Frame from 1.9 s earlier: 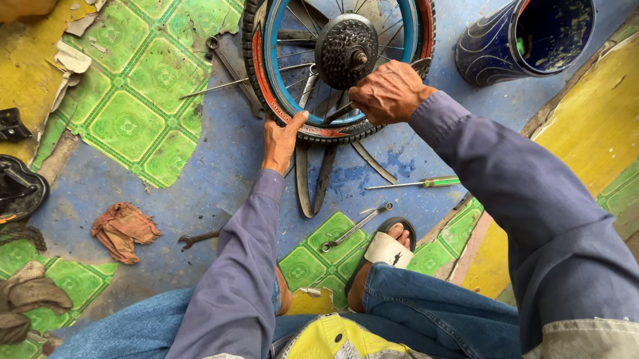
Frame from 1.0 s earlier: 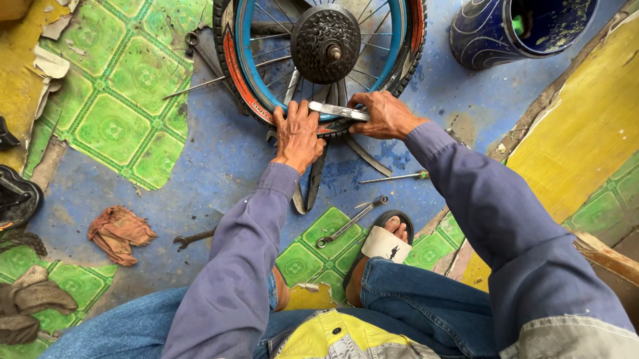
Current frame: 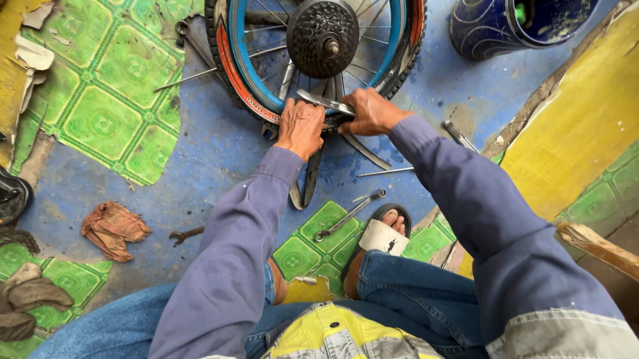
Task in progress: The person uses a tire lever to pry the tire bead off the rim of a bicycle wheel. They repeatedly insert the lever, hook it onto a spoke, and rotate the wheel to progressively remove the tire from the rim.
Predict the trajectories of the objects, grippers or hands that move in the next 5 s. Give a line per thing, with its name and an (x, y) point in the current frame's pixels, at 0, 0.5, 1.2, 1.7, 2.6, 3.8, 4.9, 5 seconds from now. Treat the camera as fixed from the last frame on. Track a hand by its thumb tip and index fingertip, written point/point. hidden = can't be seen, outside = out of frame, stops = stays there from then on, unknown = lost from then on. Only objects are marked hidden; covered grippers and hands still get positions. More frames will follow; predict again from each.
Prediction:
bicycle wheel with blue rim and black-orange tire: (316, 34) (316, 34) (312, 35) (309, 34) (312, 42) (315, 33) (383, 99) (380, 108)
flat steel tire lever: (352, 110) (354, 124) (355, 101) (331, 103) (310, 168) (497, 165) stops
left hand: (318, 135)/(318, 120) (319, 134)/(318, 119) (318, 140)/(295, 113) (295, 118)/(259, 96) (267, 77)/(253, 74) (257, 74)/(250, 81) (374, 89)/(333, 56) (376, 99)/(330, 69)
right hand: (343, 131)/(342, 114) (339, 130)/(343, 103) (338, 105)/(349, 105) (320, 116)/(326, 114) (308, 170)/(314, 168) outside outside outside

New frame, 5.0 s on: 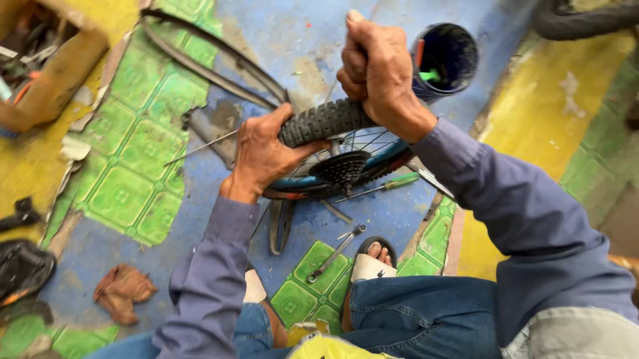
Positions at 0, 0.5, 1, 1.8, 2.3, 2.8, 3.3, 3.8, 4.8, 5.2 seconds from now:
bicycle wheel with blue rim and black-orange tire: (334, 150) (328, 145) (330, 146) (297, 117) (291, 109) (292, 104) (304, 123) stops
flat steel tire lever: (431, 179) (431, 179) (431, 179) (431, 179) (431, 179) (400, 145) (360, 160) (343, 152) (323, 150) (306, 152)
left hand: (331, 144)/(295, 128) (318, 124)/(281, 119) (322, 132)/(286, 121) (236, 109)/(228, 116) (234, 100)/(209, 98) (246, 143)/(225, 137) (280, 179)/(254, 165) (305, 209)/(301, 185) (291, 200)/(279, 180) (251, 174)/(231, 161)
right hand: (363, 14)/(371, 67) (320, 111)/(351, 85) (324, 96)/(352, 85) (401, 103)/(405, 102) (422, 183)/(430, 174) (401, 162)/(396, 154) (361, 179)/(361, 173) (339, 170)/(341, 165) (324, 169)/(329, 164) (308, 175)/(316, 171)

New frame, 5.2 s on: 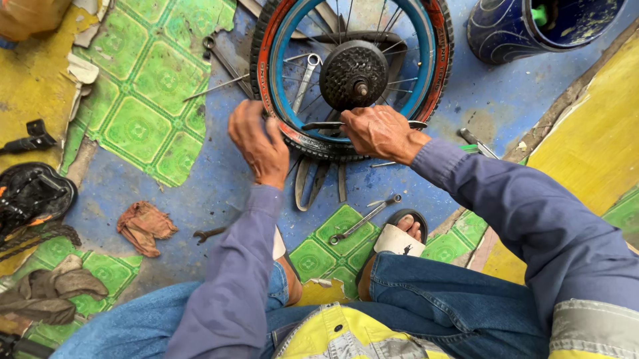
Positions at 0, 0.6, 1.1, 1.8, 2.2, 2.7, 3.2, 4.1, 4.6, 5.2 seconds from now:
flat steel tire lever: (364, 125) (345, 147) (357, 146) (359, 141) (381, 127) (362, 125) (359, 117) (325, 193) (413, 168) (374, 140)
left hand: (279, 120)/(258, 102) (297, 154)/(290, 117) (312, 164)/(300, 131) (315, 165)/(310, 146) (321, 157)/(312, 127) (313, 151)/(300, 117) (283, 103)/(272, 99) (286, 105)/(294, 104) (278, 92)/(264, 91) (332, 165)/(318, 136)
right hand: (344, 129)/(353, 125) (324, 160)/(336, 137) (344, 157)/(354, 142) (348, 157)/(355, 139) (354, 137)/(369, 129) (342, 133)/(345, 130) (339, 129)/(344, 130) (316, 200)/(322, 196) (394, 173)/(400, 162) (362, 159)/(363, 135)

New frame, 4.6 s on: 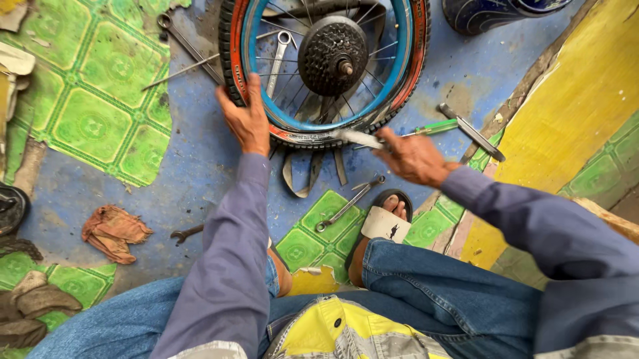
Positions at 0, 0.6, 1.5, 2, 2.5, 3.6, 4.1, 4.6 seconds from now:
flat steel tire lever: (394, 148) (354, 122) (358, 124) (355, 118) (355, 122) (361, 111) (339, 119) (357, 105)
left hand: (248, 76)/(233, 76) (312, 150)/(295, 122) (316, 148)/(309, 125) (318, 149)/(316, 123) (315, 137)/(315, 125) (277, 112)/(277, 111) (281, 113)/(278, 115) (287, 121)/(279, 112)
right hand: (376, 155)/(381, 142) (343, 142)/(342, 117) (346, 145)/(346, 118) (348, 143)/(354, 123) (344, 144)/(352, 124) (334, 120)/(346, 117) (327, 130)/(324, 125) (336, 118)/(342, 116)

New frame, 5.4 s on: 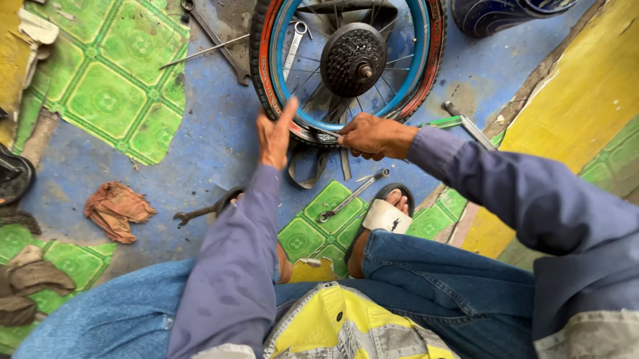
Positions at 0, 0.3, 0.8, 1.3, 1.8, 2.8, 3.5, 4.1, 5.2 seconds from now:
bicycle wheel with blue rim and black-orange tire: (348, 54) (343, 53) (346, 56) (345, 54) (343, 50) (331, 52) (335, 54) stops
flat steel tire lever: (357, 140) (354, 143) (327, 178) (354, 166) (401, 114) (378, 112) (385, 106) (372, 102) (369, 109)
left hand: (294, 101)/(284, 98) (279, 56)/(271, 58) (287, 66)/(280, 68) (283, 59)/(275, 62) (348, 154)/(337, 124) (336, 154)/(331, 130) (327, 153)/(317, 124) (328, 154)/(314, 127) (262, 69)/(259, 76)
right hand: (340, 140)/(340, 146) (335, 141)/(335, 141) (322, 185)/(331, 165) (346, 173)/(340, 151) (385, 122)/(394, 117) (365, 124)/(371, 109) (363, 114)/(371, 111) (353, 116)/(361, 113) (350, 116)/(358, 118)

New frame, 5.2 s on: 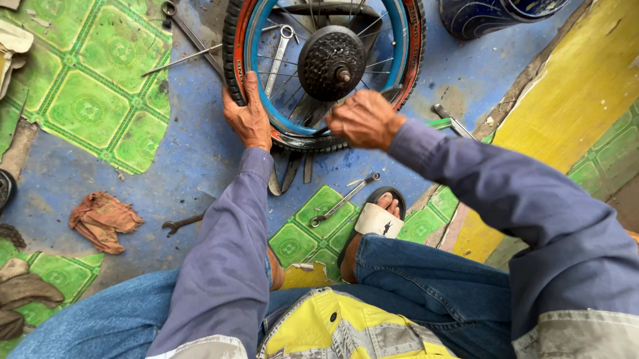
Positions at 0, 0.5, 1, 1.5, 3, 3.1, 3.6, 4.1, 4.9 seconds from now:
flat steel tire lever: (359, 112) (350, 104) (360, 158) (311, 193) (406, 119) (402, 114) (389, 93) (408, 108) (400, 110)
left hand: (249, 74)/(247, 79) (251, 73)/(250, 78) (252, 76)/(255, 89) (250, 82)/(259, 94) (335, 147)/(329, 124) (334, 147)/(328, 123) (335, 147)/(324, 123) (339, 148)/(330, 121) (341, 146)/(328, 117)
right hand: (340, 119)/(348, 121) (335, 111)/(346, 116) (343, 154)/(350, 163) (305, 190)/(309, 187) (392, 123)/(399, 117) (387, 119)/(395, 115) (369, 102)/(382, 99) (386, 120)/(398, 114) (386, 118)/(396, 114)

